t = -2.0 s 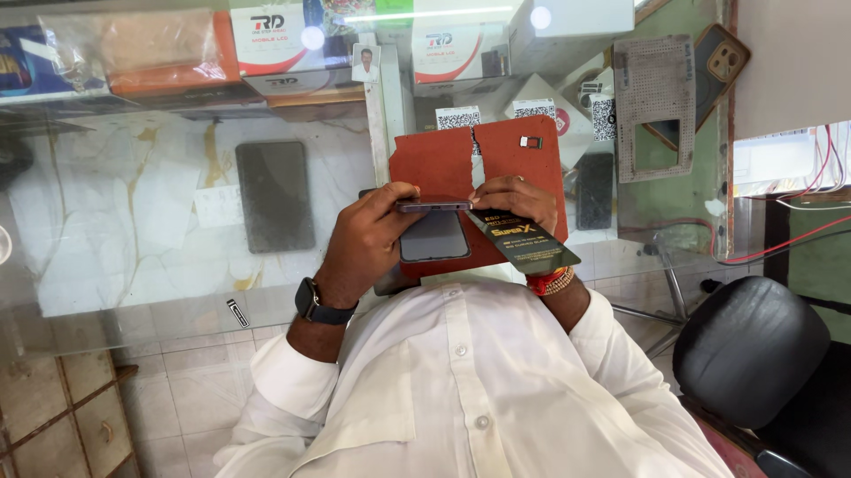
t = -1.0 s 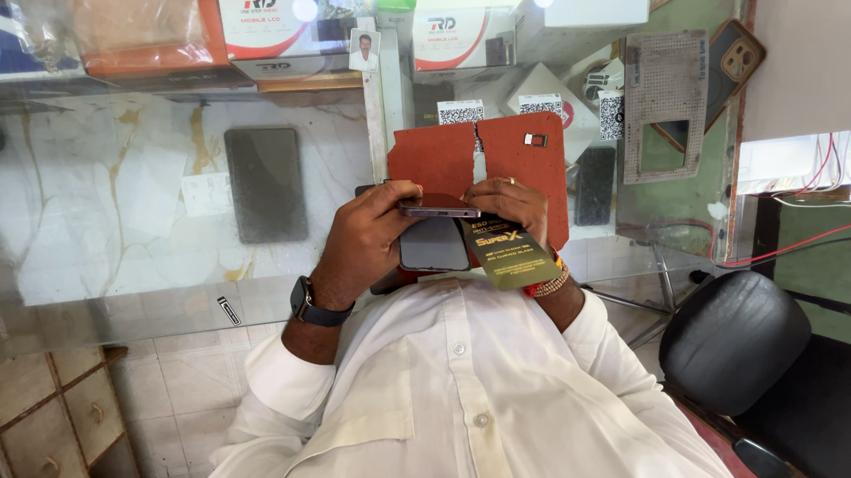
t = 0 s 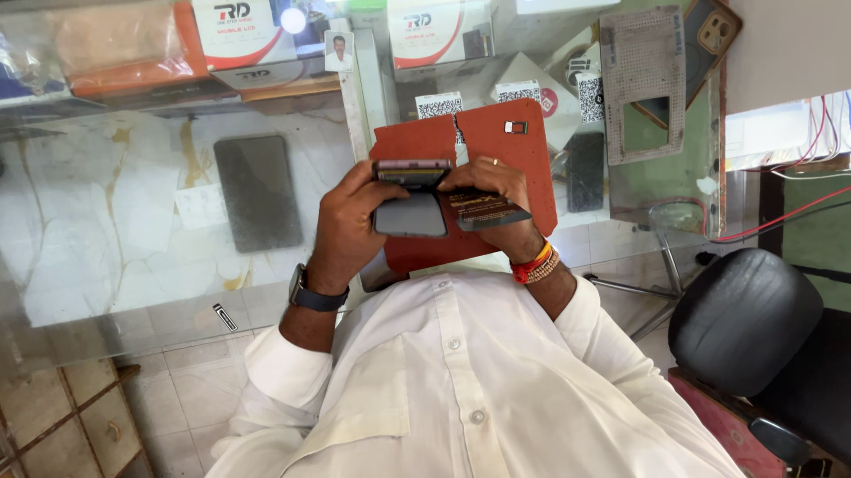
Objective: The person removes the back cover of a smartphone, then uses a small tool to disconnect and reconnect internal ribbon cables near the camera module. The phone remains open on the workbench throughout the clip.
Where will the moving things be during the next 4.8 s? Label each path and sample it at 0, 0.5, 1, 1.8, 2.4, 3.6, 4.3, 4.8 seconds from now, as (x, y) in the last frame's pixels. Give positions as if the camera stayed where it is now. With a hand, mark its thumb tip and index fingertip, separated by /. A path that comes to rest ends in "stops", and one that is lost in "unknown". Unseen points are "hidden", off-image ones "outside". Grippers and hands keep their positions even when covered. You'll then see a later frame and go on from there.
smartphone body: (410, 211) (412, 223) (408, 235) (406, 232) (435, 174) (455, 232) (465, 247) hidden
phone back cover, maroon with grey inside: (414, 166) (417, 177) (415, 201) (417, 191) (463, 157) (439, 219) (442, 232) (447, 207)
black prying card with yellow print: (485, 210) (465, 210) (486, 216) (452, 215) (589, 182) (558, 163) (527, 175) (529, 162)
left hand: (398, 209)/(403, 190) (403, 210)/(406, 198) (396, 206)/(403, 199) (394, 203)/(400, 197) (406, 197)/(407, 195) (453, 208)/(419, 134) (453, 219)/(429, 163) (421, 144)/(436, 137)
right hand: (447, 195)/(445, 185) (448, 202)/(446, 194) (440, 208)/(447, 201) (448, 207)/(449, 198) (506, 194)/(514, 179) (491, 203)/(490, 195) (468, 212)/(471, 214) (466, 189)/(478, 180)

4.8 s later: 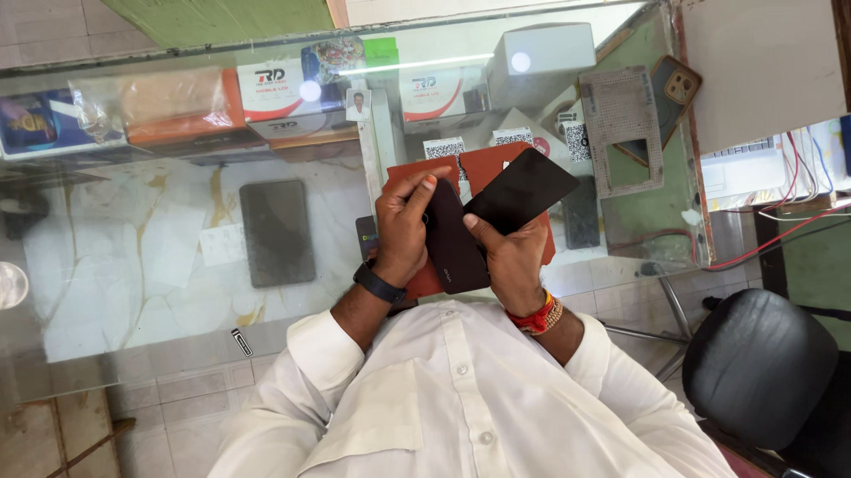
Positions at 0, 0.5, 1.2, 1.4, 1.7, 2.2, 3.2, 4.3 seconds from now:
phone back cover, maroon with grey inside: (451, 236) (453, 240) (452, 253) stops
black prying card with yellow print: (521, 193) (503, 153) (532, 194) (527, 197) (506, 193) (494, 168) (495, 173) (444, 166)
left hand: (427, 181)/(440, 175) (431, 180)/(446, 179) (425, 196)/(453, 193) (426, 203)/(451, 196) (423, 203)/(444, 196) (431, 200)/(450, 198) (436, 197)/(452, 202) (439, 177)/(474, 209)
right hand: (467, 218)/(477, 209) (455, 194)/(459, 188) (475, 211)/(485, 200) (470, 213)/(481, 201) (457, 211)/(467, 199) (460, 207)/(469, 183) (467, 205)/(467, 192) (457, 209)/(461, 196)

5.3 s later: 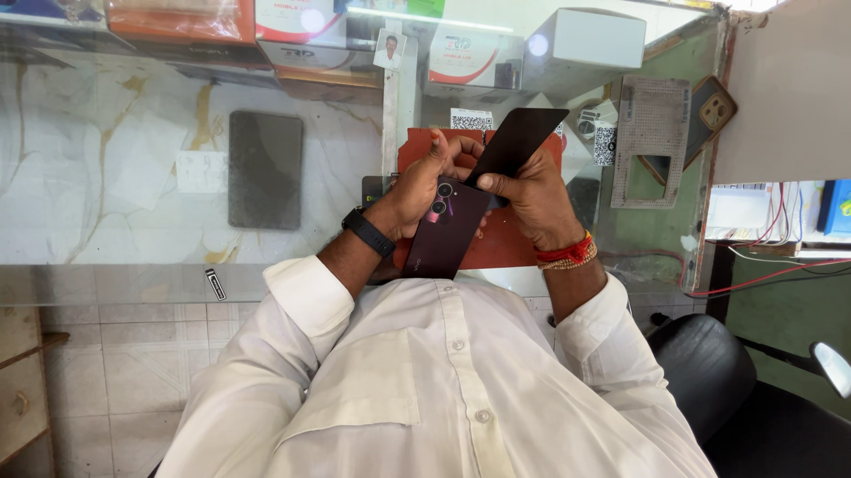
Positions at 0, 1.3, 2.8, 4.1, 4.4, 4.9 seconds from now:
phone back cover, maroon with grey inside: (447, 230) (460, 238) (462, 241) (457, 229) stops
black prying card with yellow print: (516, 145) (572, 149) (540, 203) (474, 152) (466, 162) (502, 147)
left hand: (432, 130)/(485, 159) (442, 144)/(517, 160) (471, 145)/(520, 184) (479, 143)/(499, 199) (465, 133)/(501, 195) (457, 170)/(497, 213)
right hand: (479, 180)/(487, 168) (521, 187)/(520, 172) (495, 206)/(497, 198) (472, 181)/(469, 170) (471, 182)/(470, 167) (482, 183)/(480, 179)

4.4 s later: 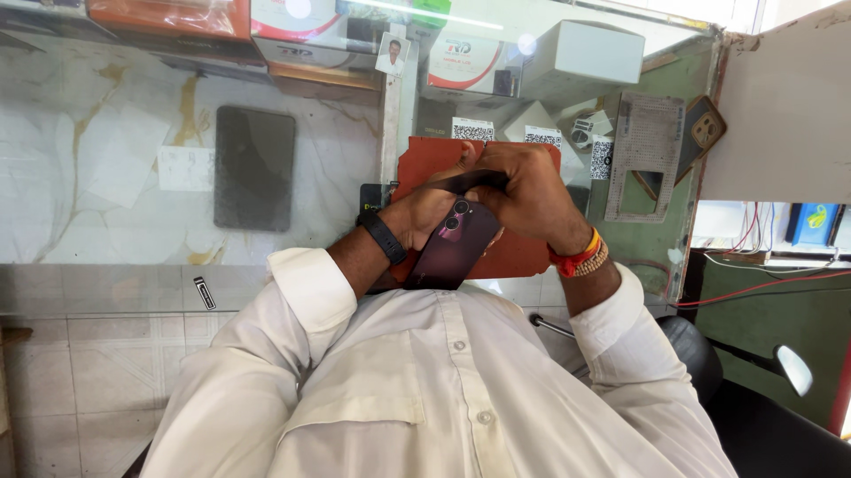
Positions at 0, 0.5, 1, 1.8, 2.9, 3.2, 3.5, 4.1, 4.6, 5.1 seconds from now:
smartphone body: hidden hidden hidden hidden (428, 199) (423, 197) (416, 211) (427, 208) (424, 212) (414, 213)
phone back cover, maroon with grey inside: (455, 244) (456, 244) (464, 257) (435, 229) (478, 199) (536, 193) (546, 213) (608, 213) (597, 209) (591, 204)
black prying card with yellow print: (469, 182) (497, 170) (512, 197) (629, 134) (607, 139) stops
left hand: (465, 147)/(497, 209) (456, 183)/(492, 226) (481, 201)/(500, 250) (420, 158)/(492, 173) (390, 161)/(425, 127) (351, 162)/(421, 122) (425, 197)/(433, 165) (414, 185)/(413, 138) (412, 191)/(409, 155) (402, 174)/(398, 169)
right hand: (469, 196)/(469, 182) (480, 198)/(479, 194) (501, 218)/(501, 212) (591, 189)/(631, 161) (454, 266)/(505, 200) (509, 263)/(535, 207) (562, 253)/(547, 222) (616, 248)/(635, 237) (600, 245)/(634, 238) (662, 343)/(656, 347)

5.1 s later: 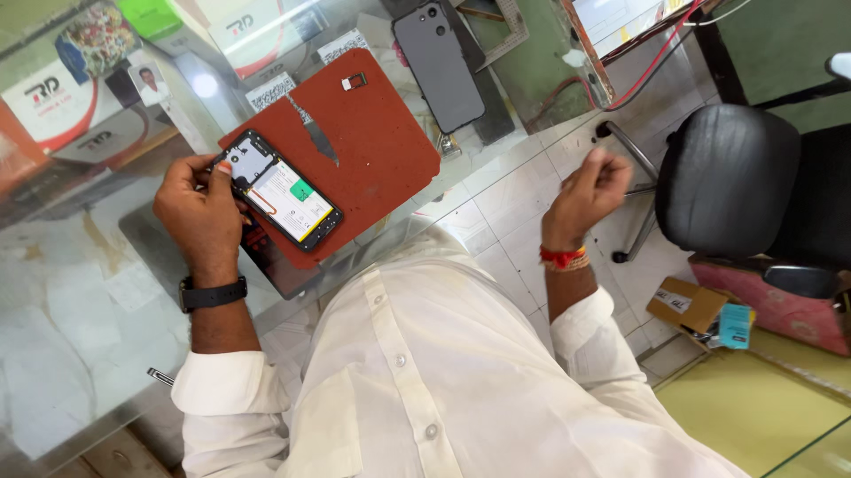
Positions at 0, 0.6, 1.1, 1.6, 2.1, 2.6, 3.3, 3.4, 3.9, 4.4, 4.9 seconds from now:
smartphone body: (279, 190) (298, 176) (298, 176) (298, 176) (298, 176) (298, 176) (298, 176) (298, 176) (293, 167) (281, 169) (281, 169)
small dark screwdriver: hidden hidden hidden (484, 278) (421, 225) (358, 201) (397, 177) (394, 177) (360, 186) (354, 204) (368, 144)
left hand: (224, 164)/(220, 162) (193, 208)/(191, 198) (131, 268)/(130, 264) (269, 259)/(193, 173) (280, 252)/(182, 151) (297, 238)/(199, 141) (229, 171)/(205, 150) (225, 160)/(205, 144) (215, 138)/(215, 143) (202, 145)/(194, 137) (301, 232)/(240, 152)
right hand: (601, 145)/(598, 154) (388, 168)/(399, 165) (403, 175)/(419, 184) (504, 273)/(520, 260) (407, 223)/(401, 204) (341, 225)/(336, 185) (386, 172)/(376, 168) (384, 173)/(377, 171) (336, 203)/(344, 179) (331, 221)/(324, 192) (359, 146)/(346, 116)

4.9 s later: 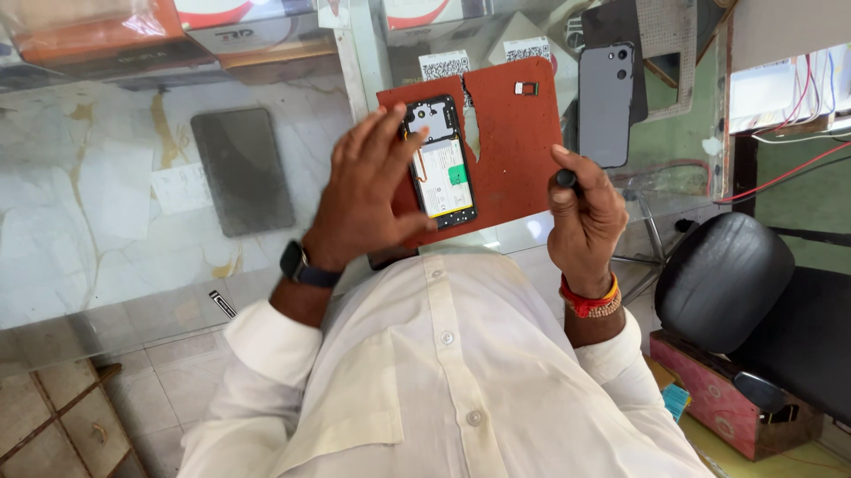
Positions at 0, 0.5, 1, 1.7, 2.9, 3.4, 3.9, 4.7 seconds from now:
small dark screwdriver: (566, 181) (516, 118) (502, 107) (474, 120) (468, 108) (482, 112) stops
left hand: (434, 224)/(421, 131) (444, 233)/(424, 168) (432, 209)/(408, 165) (430, 207)/(410, 168) (426, 207)/(406, 169) (431, 209)/(414, 171) unknown
right hand: (554, 178)/(559, 147) (501, 124)/(521, 90) (493, 115)/(529, 72) (458, 128)/(490, 95) (483, 111)/(482, 74) (470, 116)/(482, 74) (484, 110)/(480, 64) (471, 120)/(478, 84)

